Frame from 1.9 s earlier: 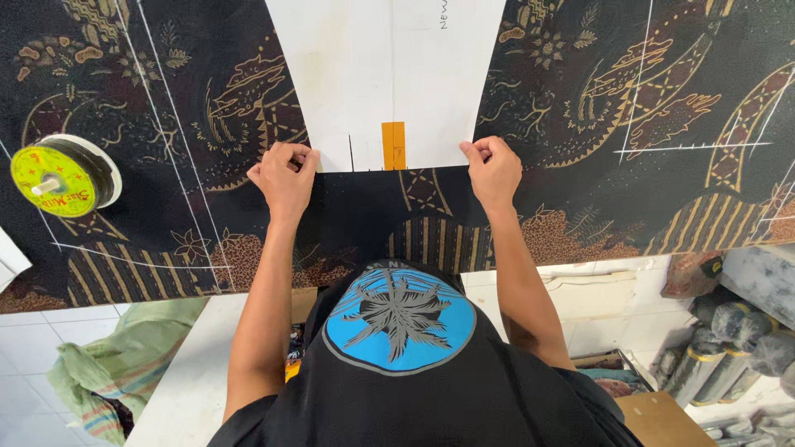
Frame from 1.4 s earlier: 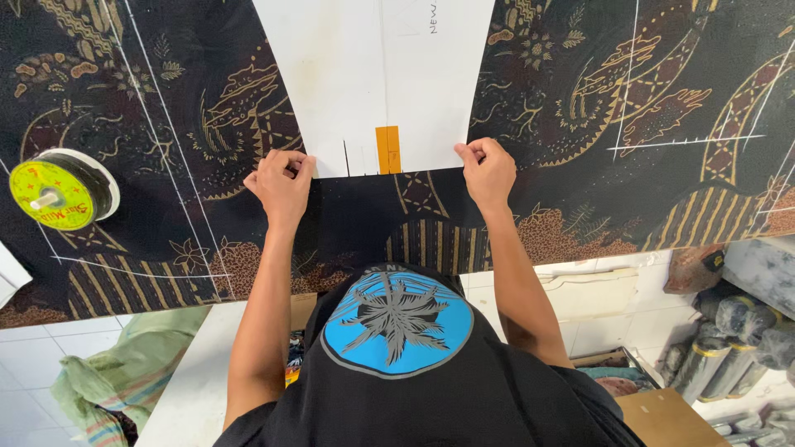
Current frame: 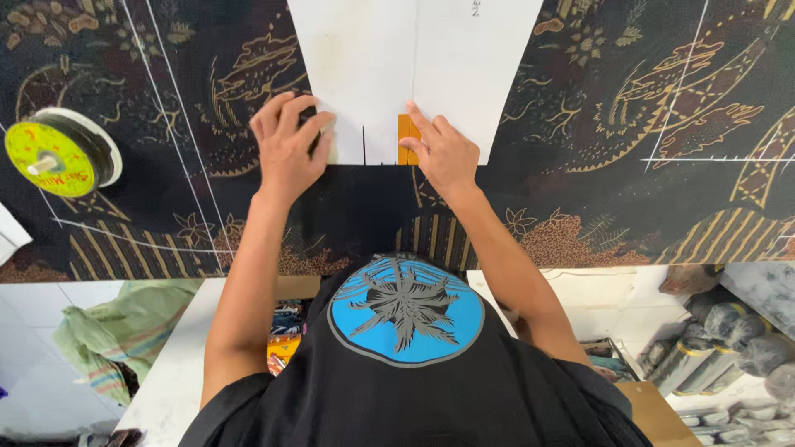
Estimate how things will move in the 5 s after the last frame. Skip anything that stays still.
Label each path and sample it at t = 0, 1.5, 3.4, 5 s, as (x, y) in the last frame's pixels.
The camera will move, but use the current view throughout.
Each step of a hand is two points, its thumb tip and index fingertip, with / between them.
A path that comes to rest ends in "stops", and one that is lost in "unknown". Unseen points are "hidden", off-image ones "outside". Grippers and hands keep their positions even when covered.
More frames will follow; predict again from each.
white paper sleeve pattern: (410, 50) outside stops
left hand: (327, 134)/(330, 120) outside outside outside
right hand: (401, 142)/(410, 102) (392, 118)/(394, 81) outside unknown

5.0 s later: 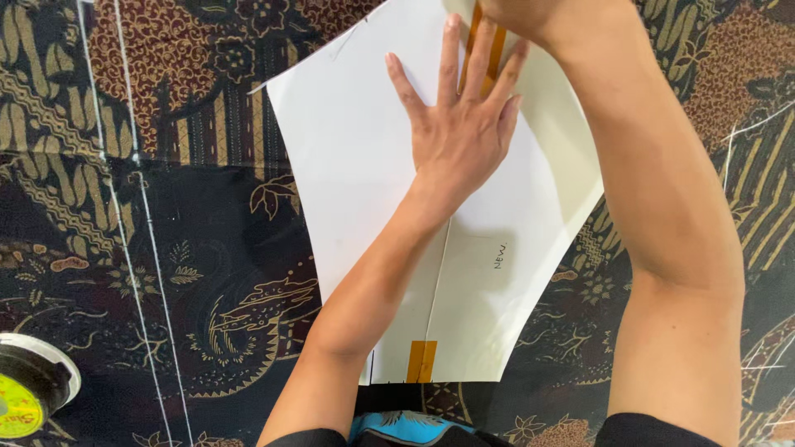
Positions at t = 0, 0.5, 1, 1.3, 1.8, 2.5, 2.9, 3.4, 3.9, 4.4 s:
white tailor's chalk: hidden hidden (600, 108) (626, 149) (627, 212) (589, 186) (632, 161) (562, 244) (552, 264) (506, 364)
left hand: (515, 95)/(523, 39) (525, 100)/(541, 48) (523, 118)/(529, 69) (527, 123)/(537, 76) (513, 163)/(545, 143) (539, 221)/(574, 182) (538, 219)/(573, 182) (542, 222)/(577, 186) (550, 222)/(578, 184) (548, 210)/(577, 175)

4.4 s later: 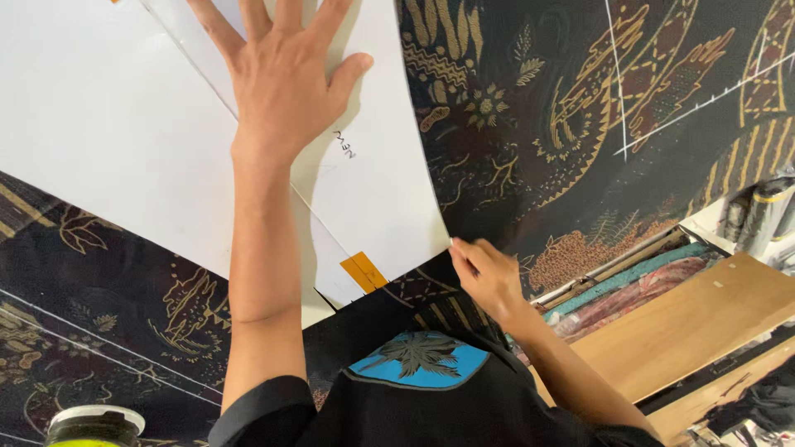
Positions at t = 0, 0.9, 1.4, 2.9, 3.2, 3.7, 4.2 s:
white tailor's chalk: (452, 243) (481, 240) (306, 250) (148, 116) (283, 227) (304, 259) (390, 300)
left hand: (361, 55)/outside (410, 222)/(404, 203) (423, 252)/(419, 231) (398, 267)/(402, 245) (238, 234)/(226, 221) (266, 214)/(243, 205) (304, 242)/(305, 226)
right hand: (453, 246)/(454, 238) (472, 256)/(475, 236) (308, 258)/(298, 240) (128, 121)/(148, 121) (280, 239)/(265, 218) (304, 264)/(300, 254) (393, 302)/(382, 298)

